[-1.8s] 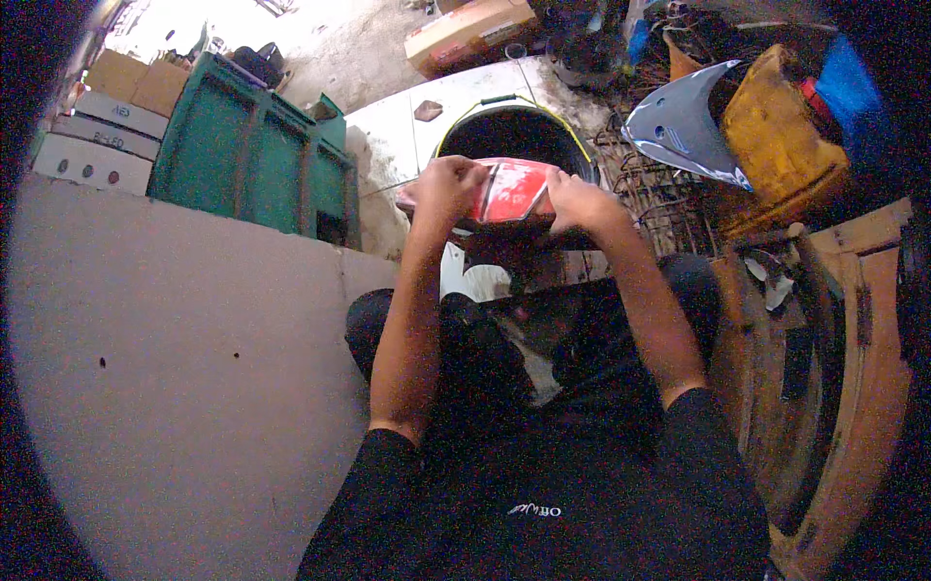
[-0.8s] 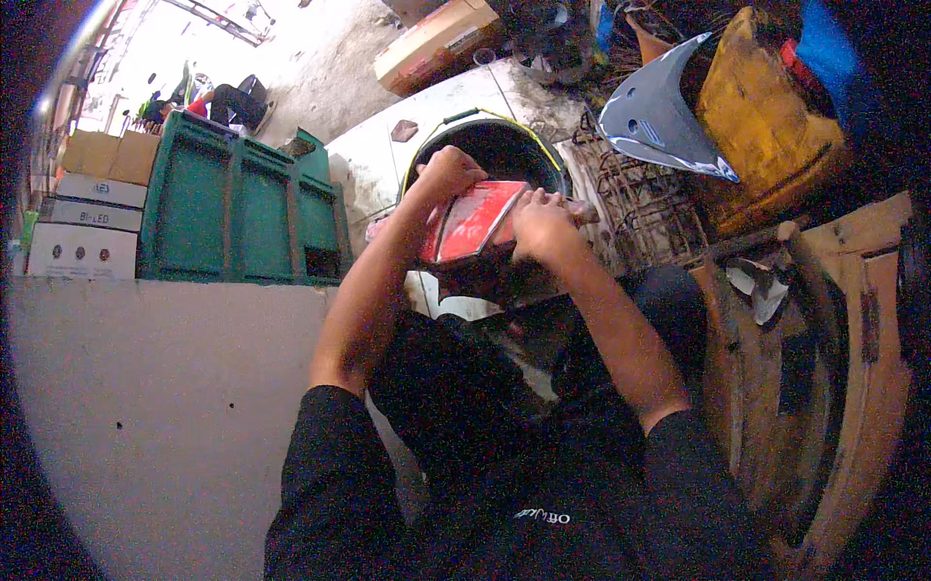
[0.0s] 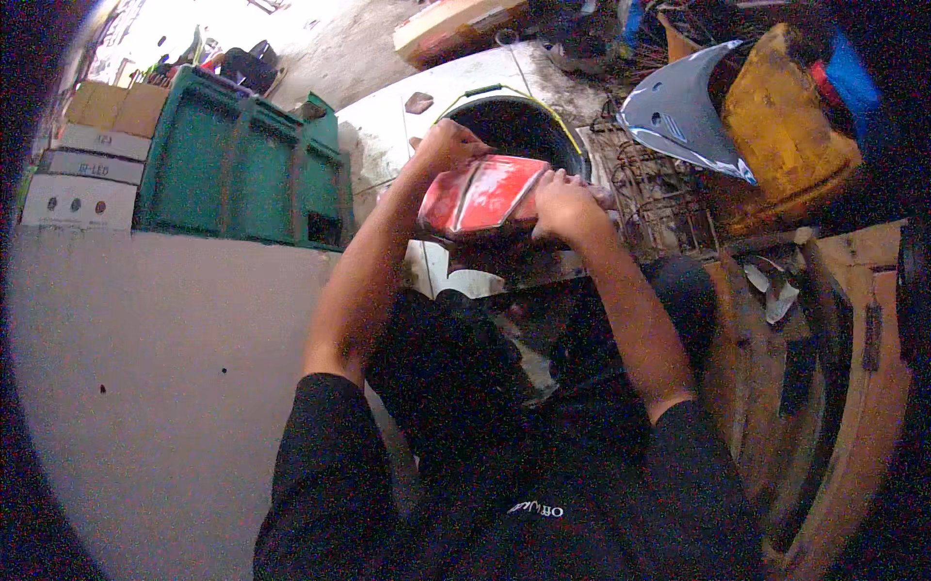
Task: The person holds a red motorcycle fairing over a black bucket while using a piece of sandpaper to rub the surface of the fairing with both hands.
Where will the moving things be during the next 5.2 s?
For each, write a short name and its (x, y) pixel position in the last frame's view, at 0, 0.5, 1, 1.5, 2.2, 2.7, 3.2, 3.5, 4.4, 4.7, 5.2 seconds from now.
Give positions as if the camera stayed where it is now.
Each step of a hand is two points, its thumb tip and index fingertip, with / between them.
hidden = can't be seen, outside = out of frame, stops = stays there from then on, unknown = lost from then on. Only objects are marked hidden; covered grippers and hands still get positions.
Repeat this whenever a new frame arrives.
red motorcycle fairing: (492, 200) (497, 204) (493, 204) (484, 224) (465, 267) (453, 205) (506, 181) (502, 181) (489, 198) stops
piece of sandpaper: hidden (492, 170) (492, 180) (443, 175) (390, 150) (281, 157) (430, 152) (430, 164) hidden hidden hidden
left hand: (485, 155)/(475, 153) (500, 173)/(495, 171) (494, 182)/(494, 177) (453, 191)/(451, 184) (411, 158)/(396, 150) (327, 154)/(292, 143) (396, 159)/(422, 152) (409, 164)/(432, 159) (480, 186)/(457, 167) (488, 191)/(462, 162) (486, 191)/(456, 166)
right hand: (534, 239)/(552, 173) (549, 237)/(561, 178) (549, 233)/(557, 167) (511, 271)/(480, 190) (467, 223)/(483, 224) (489, 163)/(491, 185) (519, 156)/(535, 170) (518, 148)/(539, 170) (500, 158)/(517, 178) stops

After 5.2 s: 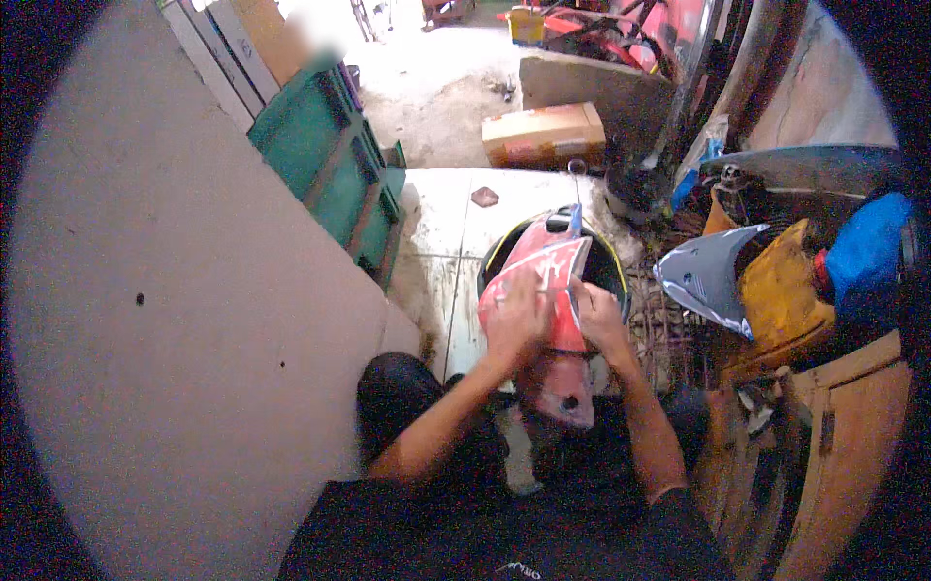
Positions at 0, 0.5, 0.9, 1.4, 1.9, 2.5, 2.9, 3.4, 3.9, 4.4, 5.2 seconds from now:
red motorcycle fairing: (550, 305) (559, 296) (569, 299) (555, 300) (561, 302) (551, 304) (550, 305) (540, 314) (543, 319) (554, 305) (571, 302)
piece of sandpaper: hidden (550, 293) (558, 300) (559, 301) (565, 305) (562, 297) (562, 295) hidden hidden hidden hidden
left hand: (549, 300)/(528, 270) (573, 329)/(570, 292) (579, 343)/(578, 302) (585, 350)/(579, 303) (583, 346)/(584, 303) (586, 343)/(583, 295) (584, 335)/(580, 290) (530, 258)/(506, 236) (561, 281)/(539, 242) (546, 294)/(525, 262) (564, 318)/(551, 280)
right hand: (575, 279)/(576, 302) (593, 285)/(592, 307) (608, 289)/(611, 316) (597, 288)/(600, 307) (609, 285)/(600, 303) (609, 290)/(587, 313) (603, 295)/(593, 320) (580, 297)/(570, 316) (571, 303)/(571, 312) (593, 291)/(583, 312) (627, 279)/(601, 284)

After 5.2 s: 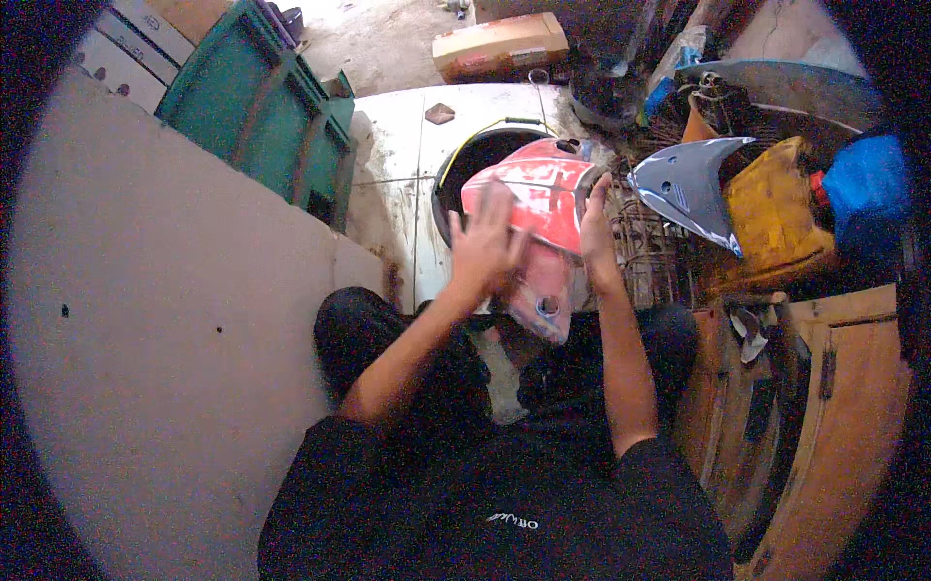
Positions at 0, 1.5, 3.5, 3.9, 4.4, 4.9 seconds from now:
red motorcycle fairing: (535, 215) (527, 209) (525, 212) (524, 214) (510, 218) (509, 221)
piece of sandpaper: hidden (478, 233) (492, 203) hidden hidden hidden
left hand: (528, 233)/(509, 193) (539, 272)/(496, 230) (536, 248)/(499, 201) (530, 205)/(506, 170) (531, 199)/(511, 162) (518, 189)/(499, 155)
right hand: (595, 186)/(567, 194) (580, 179)/(563, 199) (563, 190)/(557, 208) (557, 190)/(553, 207) (544, 206)/(543, 217) (555, 208)/(548, 227)

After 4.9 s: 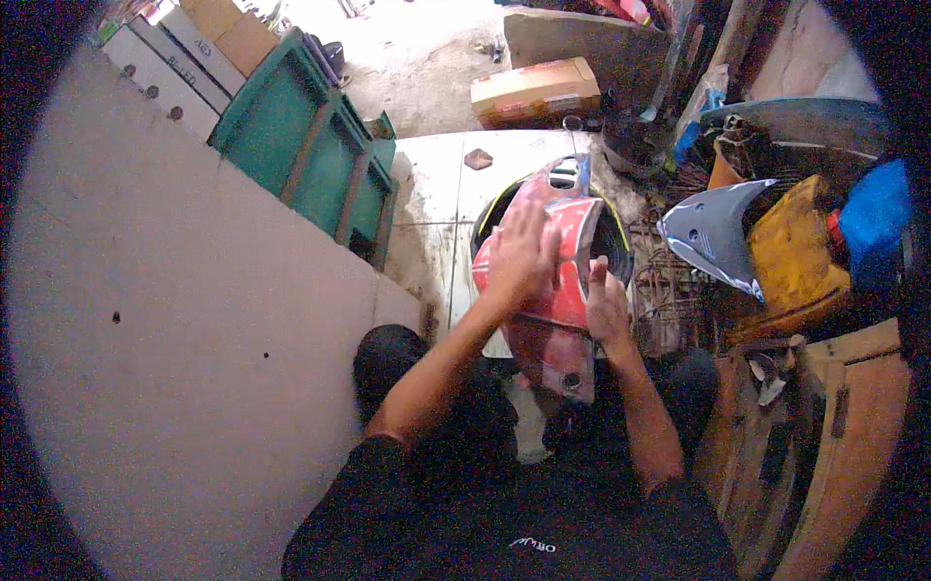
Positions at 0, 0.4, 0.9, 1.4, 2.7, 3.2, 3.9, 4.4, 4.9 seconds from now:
piece of sandpaper: hidden hidden hidden hidden (531, 266) (528, 272) (506, 246) (557, 277) (529, 262)
left hand: (557, 242)/(541, 208) (571, 273)/(544, 228) (564, 291)/(547, 248) (548, 265)/(533, 233) (532, 267)/(522, 244) (527, 263)/(512, 259) (508, 233)/(495, 241) (547, 273)/(534, 272) (529, 256)/(518, 258)
right hand: (590, 263)/(583, 279) (604, 255)/(583, 277) (614, 256)/(590, 279) (603, 250)/(586, 279) (609, 249)/(584, 267) (604, 252)/(585, 268) (591, 258)/(582, 274) (598, 256)/(585, 269) (603, 252)/(587, 268)

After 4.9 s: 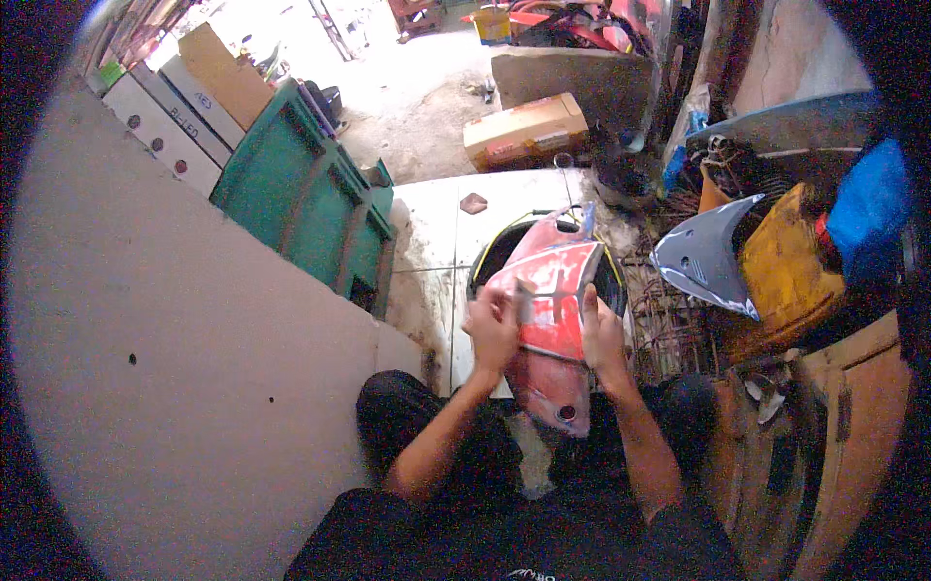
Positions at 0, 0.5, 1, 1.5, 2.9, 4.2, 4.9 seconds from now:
piece of sandpaper: (519, 302) (514, 292) (545, 321) (505, 292) (488, 304) (530, 333) (521, 324)
left hand: (518, 297)/(508, 300) (510, 290)/(498, 291) (538, 315)/(532, 310) (499, 287)/(497, 286) (487, 302)/(485, 297) (518, 327)/(519, 318) (520, 320)/(519, 313)
right hand: (589, 287)/(577, 303) (590, 281)/(576, 298) (594, 281)/(583, 299) (582, 283)/(576, 310) (571, 284)/(579, 305) (565, 295)/(575, 308) (576, 299)/(581, 319)

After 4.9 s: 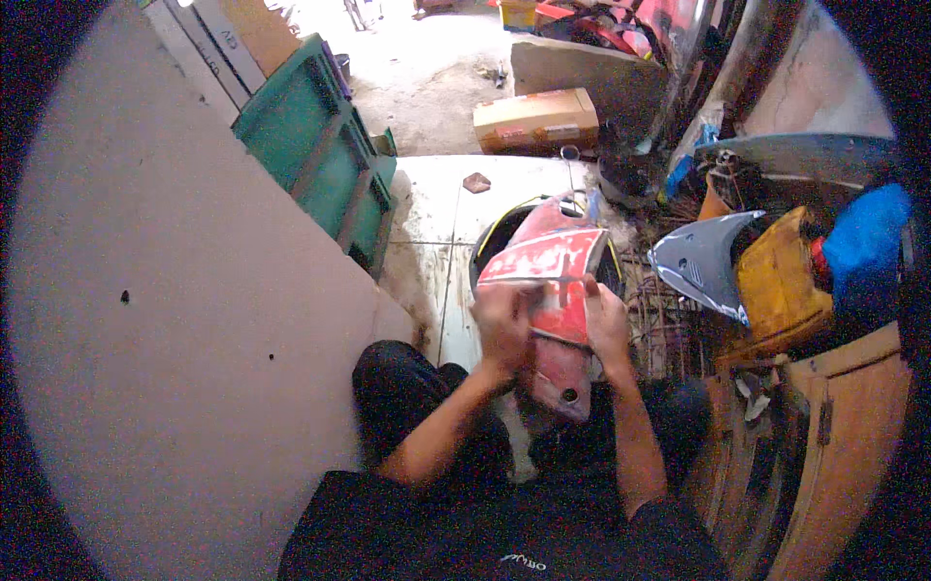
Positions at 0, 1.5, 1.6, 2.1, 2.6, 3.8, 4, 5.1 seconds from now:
piece of sandpaper: (529, 301) (564, 322) (546, 299) (555, 303) (517, 275) (520, 231) (560, 264) (524, 253)
left hand: (529, 297)/(529, 290) (548, 308)/(550, 300) (535, 292)/(534, 284) (537, 295)/(540, 289) (521, 275)/(519, 272) (521, 233)/(518, 236) (542, 249)/(541, 241) (532, 252)/(531, 246)
right hand: (588, 282)/(587, 304) (596, 273)/(588, 295) (595, 275)/(587, 298) (592, 277)/(588, 302) (588, 278)/(585, 301) (587, 291)/(583, 301) (562, 300)/(580, 309) (578, 288)/(570, 297)

